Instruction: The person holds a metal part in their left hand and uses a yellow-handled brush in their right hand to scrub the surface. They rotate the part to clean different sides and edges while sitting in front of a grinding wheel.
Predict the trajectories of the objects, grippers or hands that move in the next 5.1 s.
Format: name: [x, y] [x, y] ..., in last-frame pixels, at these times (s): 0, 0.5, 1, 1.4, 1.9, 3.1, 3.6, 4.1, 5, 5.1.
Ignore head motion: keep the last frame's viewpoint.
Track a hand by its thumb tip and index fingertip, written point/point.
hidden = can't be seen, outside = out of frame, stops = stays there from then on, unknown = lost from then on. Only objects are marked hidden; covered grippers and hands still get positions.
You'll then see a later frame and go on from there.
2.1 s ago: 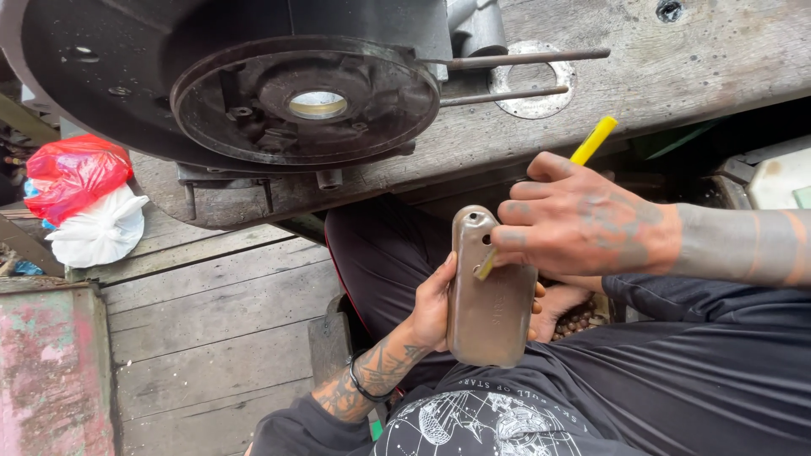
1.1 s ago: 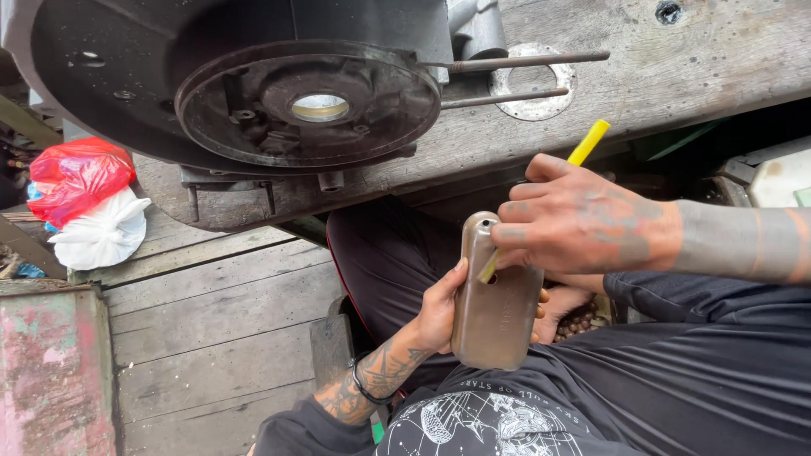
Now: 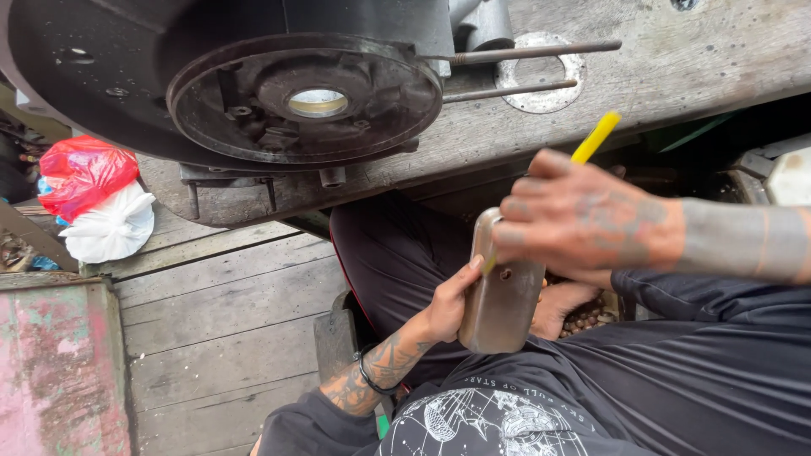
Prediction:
brownish metal cover with holes: [502, 286] [492, 276] [494, 281] [496, 280] [494, 274] [499, 267] [509, 271] [510, 272] [510, 276] [510, 280]
yellow-handled brush: [588, 146] [619, 122] [597, 143] [604, 134] [610, 145] [635, 93] [613, 99] [622, 79] [628, 86] [609, 105]
left hand: [478, 260]/[527, 258] [457, 243]/[517, 246] [458, 243]/[525, 248] [464, 243]/[527, 248] [469, 250]/[508, 255] [488, 270]/[512, 232] [507, 296]/[508, 231] [508, 298]/[509, 231] [507, 301]/[514, 235] [510, 304]/[517, 236]
right hand: [517, 241]/[511, 237] [520, 222]/[542, 209] [510, 241]/[519, 228] [505, 229]/[528, 213] [529, 229]/[530, 231] [536, 197]/[555, 176] [534, 227]/[549, 208] [541, 212]/[556, 190] [542, 216]/[562, 191] [539, 237]/[548, 214]

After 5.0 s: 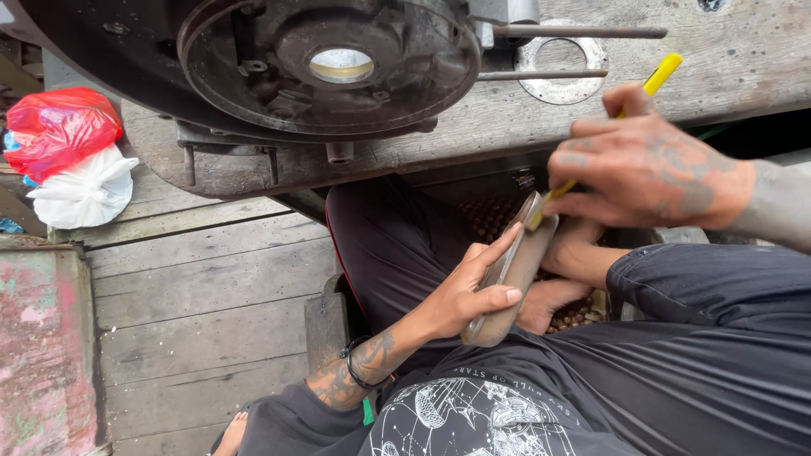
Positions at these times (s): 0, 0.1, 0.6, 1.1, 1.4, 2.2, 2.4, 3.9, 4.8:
yellow-handled brush: [655, 82] [634, 100] [631, 106] [653, 111] [656, 101] [661, 93] [692, 74] [657, 87] [610, 132]
left hand: [510, 294]/[519, 229] [513, 298]/[522, 231] [512, 295]/[517, 226] [512, 289]/[510, 221] [505, 284]/[511, 221] [509, 287]/[509, 220] [508, 292]/[511, 220] [502, 273]/[515, 225] [504, 279]/[518, 231]
right hand: [553, 211]/[576, 187] [548, 232]/[559, 209] [544, 234]/[561, 210] [546, 220]/[571, 196] [547, 207]/[571, 181] [547, 203]/[573, 177] [564, 176]/[591, 149] [558, 205]/[576, 180] [540, 253]/[545, 229]

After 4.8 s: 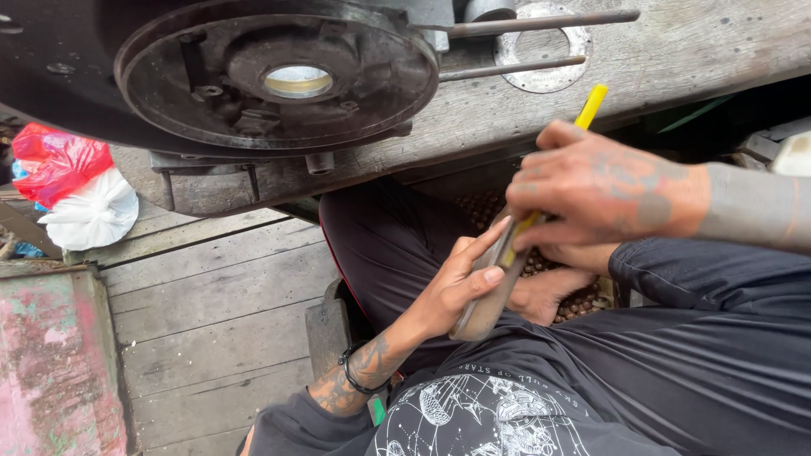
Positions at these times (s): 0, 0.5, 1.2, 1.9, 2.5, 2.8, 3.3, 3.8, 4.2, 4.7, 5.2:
brownish metal cover with holes: [497, 272] [489, 284] [485, 255] [477, 261] [474, 267] [473, 258] [472, 262] [473, 268] [474, 257] [479, 273] [485, 274]
yellow-handled brush: [588, 114] [576, 135] [614, 88] [567, 154] [554, 185] [576, 148] [551, 177] [543, 194] [566, 164] [554, 153] [552, 151]
left hand: [494, 274]/[507, 223] [485, 261]/[507, 224] [460, 240]/[496, 264] [486, 256]/[495, 260] [467, 239]/[508, 252] [452, 231]/[494, 268] [468, 235]/[520, 243] [471, 239]/[506, 233] [466, 218]/[499, 262] [473, 241]/[496, 271] [499, 276]/[506, 248]
right hand: [528, 245]/[531, 220] [509, 256]/[517, 231] [515, 211]/[532, 182] [478, 274]/[485, 245] [489, 296]/[478, 265] [484, 246]/[502, 224] [485, 285]/[484, 262] [472, 313]/[485, 281] [483, 265]/[500, 237] [483, 279]/[499, 242] [495, 276]/[505, 251]

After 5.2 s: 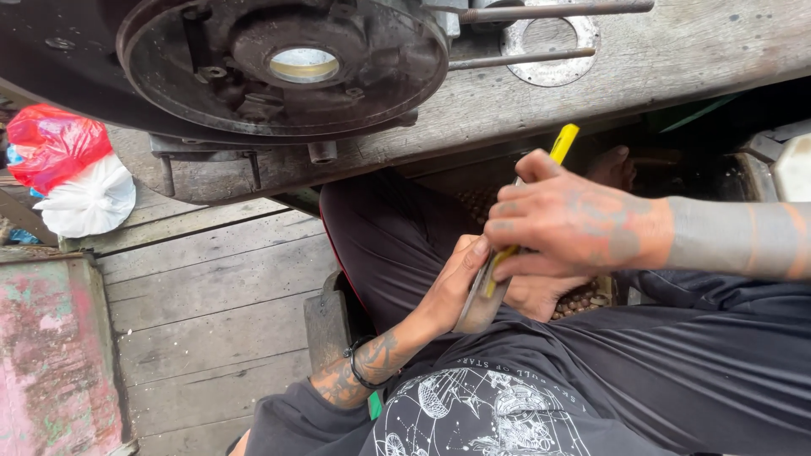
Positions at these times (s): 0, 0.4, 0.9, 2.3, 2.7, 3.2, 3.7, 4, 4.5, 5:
brownish metal cover with holes: [489, 272] [492, 269] [492, 270] [491, 256] [489, 255] [499, 258] [501, 258] [508, 264] stops
yellow-handled brush: [560, 149] [580, 128] [582, 130] [616, 107] [618, 87] [621, 71] [649, 59] [629, 83] [660, 74] [627, 98]
left hand: [502, 274]/[510, 247] [484, 251]/[505, 216] [484, 254]/[504, 216] [474, 243]/[502, 220] [473, 251]/[510, 250] [477, 252]/[508, 255] [480, 253]/[509, 253] [490, 263]/[521, 231] [491, 262]/[523, 235] [495, 267]/[526, 239]
right hand: [500, 274]/[511, 249] [511, 256]/[521, 229] [511, 264]/[516, 234] [535, 228]/[544, 200] [533, 217]/[546, 189] [534, 207]/[555, 183] [554, 189]/[574, 159] [549, 216]/[572, 189] [562, 199]/[589, 178] [547, 232]/[560, 205]

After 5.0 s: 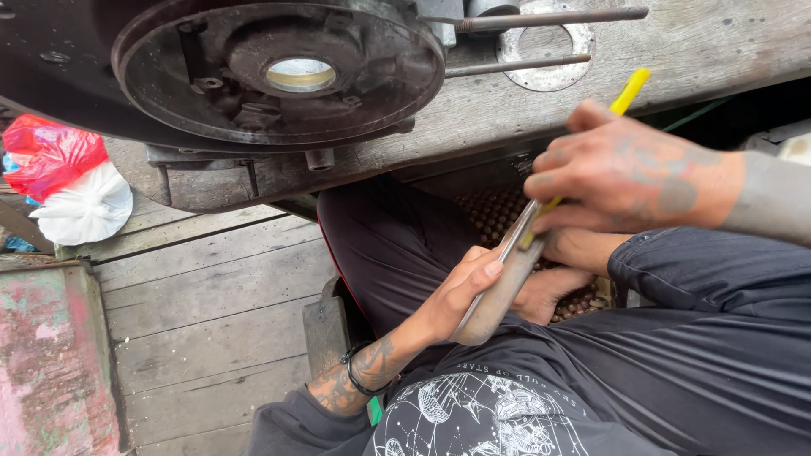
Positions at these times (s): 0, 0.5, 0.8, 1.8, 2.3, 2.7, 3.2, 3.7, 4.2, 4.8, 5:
brownish metal cover with holes: [508, 271] [504, 274] [504, 268] [510, 271] [499, 260] [496, 256] stops
yellow-handled brush: [625, 99] [594, 117] [620, 99] [639, 99] [661, 80] [670, 72] [657, 96] [650, 106] [674, 131] [648, 153] [699, 104]
left hand: [494, 269]/[525, 241] [492, 266]/[527, 251] [486, 265]/[514, 268] [496, 273]/[515, 231] [483, 265]/[512, 219] [483, 258]/[506, 216] [490, 256]/[498, 212] [487, 255]/[492, 208] [486, 252]/[486, 206] [483, 254]/[487, 205] [479, 262]/[493, 207]
right hand: [546, 233]/[559, 206] [534, 243]/[548, 214] [535, 225]/[550, 193] [535, 216]/[558, 193] [547, 195]/[573, 171] [544, 188]/[575, 164] [534, 207]/[569, 184] [520, 203]/[554, 181] [524, 192]/[558, 179] [519, 220]/[539, 207] [543, 155]/[581, 150]

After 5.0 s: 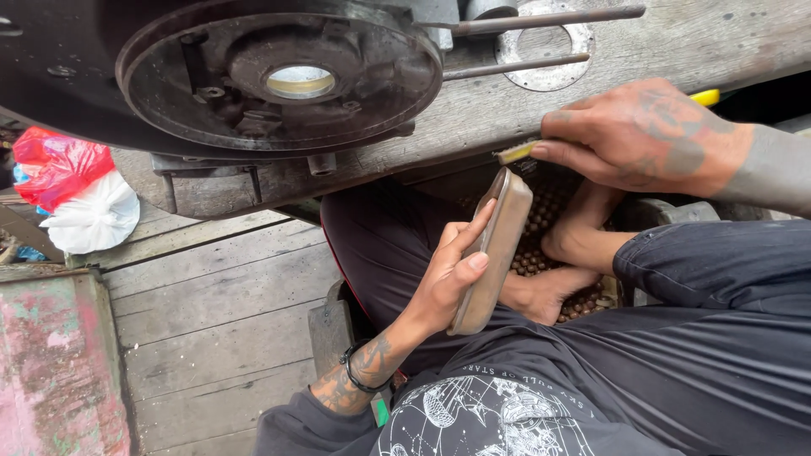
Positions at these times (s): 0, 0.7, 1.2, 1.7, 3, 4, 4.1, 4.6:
brownish metal cover with holes: [494, 251] [489, 256] [496, 265] [500, 264] [491, 261] [496, 267] stops
yellow-handled brush: [701, 99] [626, 78] [603, 83] [593, 99] [615, 98] [561, 164] [564, 160] [629, 79]
left hand: [481, 262]/[494, 207] [465, 276]/[509, 228] [472, 295]/[511, 224] [476, 301]/[515, 231] [480, 269]/[507, 218] [469, 293]/[520, 249] [471, 290]/[519, 254] [478, 283]/[514, 239]
right hand: [544, 154]/[582, 148] [540, 176]/[555, 173] [541, 206]/[558, 198] [541, 209]/[550, 201] [502, 219]/[530, 192] [536, 188]/[553, 209] [537, 188]/[550, 199] [530, 214]/[551, 192]

